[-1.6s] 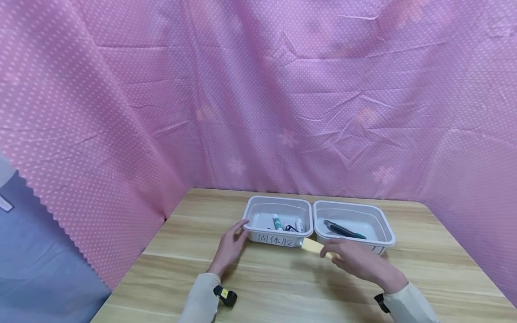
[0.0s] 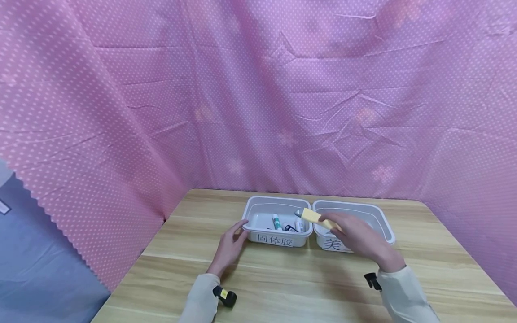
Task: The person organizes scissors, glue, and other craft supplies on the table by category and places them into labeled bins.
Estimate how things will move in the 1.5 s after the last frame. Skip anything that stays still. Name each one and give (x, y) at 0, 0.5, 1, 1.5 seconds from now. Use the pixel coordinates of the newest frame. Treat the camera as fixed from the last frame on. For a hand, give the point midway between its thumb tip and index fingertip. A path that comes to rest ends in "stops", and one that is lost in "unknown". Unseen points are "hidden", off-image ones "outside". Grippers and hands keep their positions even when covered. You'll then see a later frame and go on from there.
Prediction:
yellow utility knife: (317, 219) (326, 215) (335, 216) (339, 220)
right hand: (321, 226) (330, 221) (341, 221) (344, 224)

